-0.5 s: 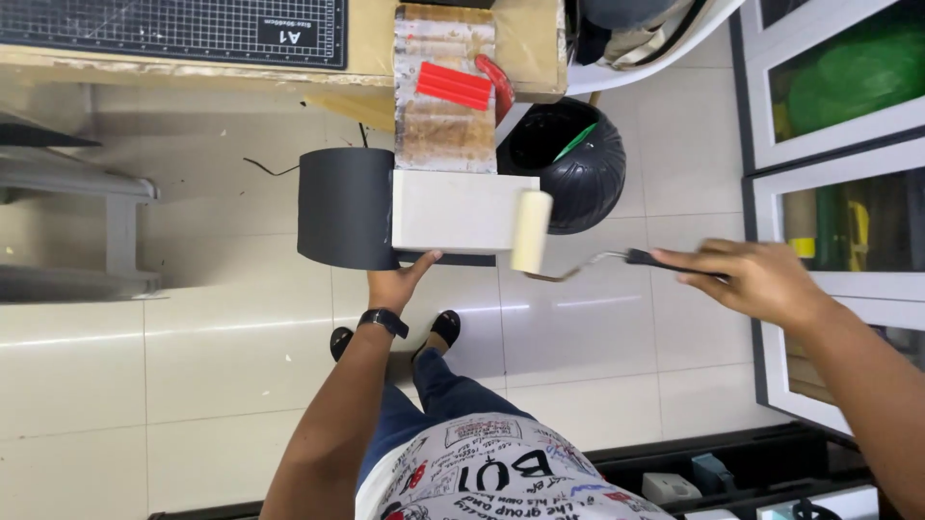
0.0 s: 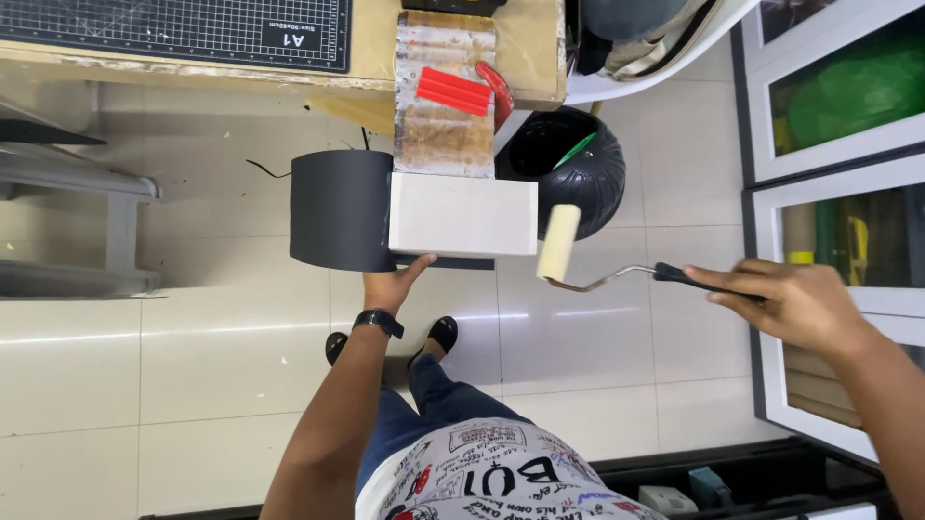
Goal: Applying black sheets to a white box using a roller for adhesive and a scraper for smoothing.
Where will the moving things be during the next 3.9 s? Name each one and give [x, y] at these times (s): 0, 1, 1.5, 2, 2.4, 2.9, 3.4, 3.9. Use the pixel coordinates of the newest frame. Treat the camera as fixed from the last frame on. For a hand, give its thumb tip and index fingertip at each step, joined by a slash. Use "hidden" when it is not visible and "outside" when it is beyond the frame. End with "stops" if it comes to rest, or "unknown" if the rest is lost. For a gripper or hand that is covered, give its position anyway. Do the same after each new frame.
paint roller with black handle: [614, 274] [498, 213] [524, 211] [633, 49] outside outside outside outside
left hand: [434, 253]/[391, 221] [426, 248]/[401, 224] [422, 249]/[390, 219] [431, 254]/[381, 214] [426, 266]/[396, 262] [417, 270]/[401, 262] [421, 273]/[401, 290] [420, 263]/[416, 266]
right hand: [717, 293]/[693, 267] [586, 214]/[552, 197] [622, 209]/[591, 190] [703, 122]/[703, 71] outside outside outside outside

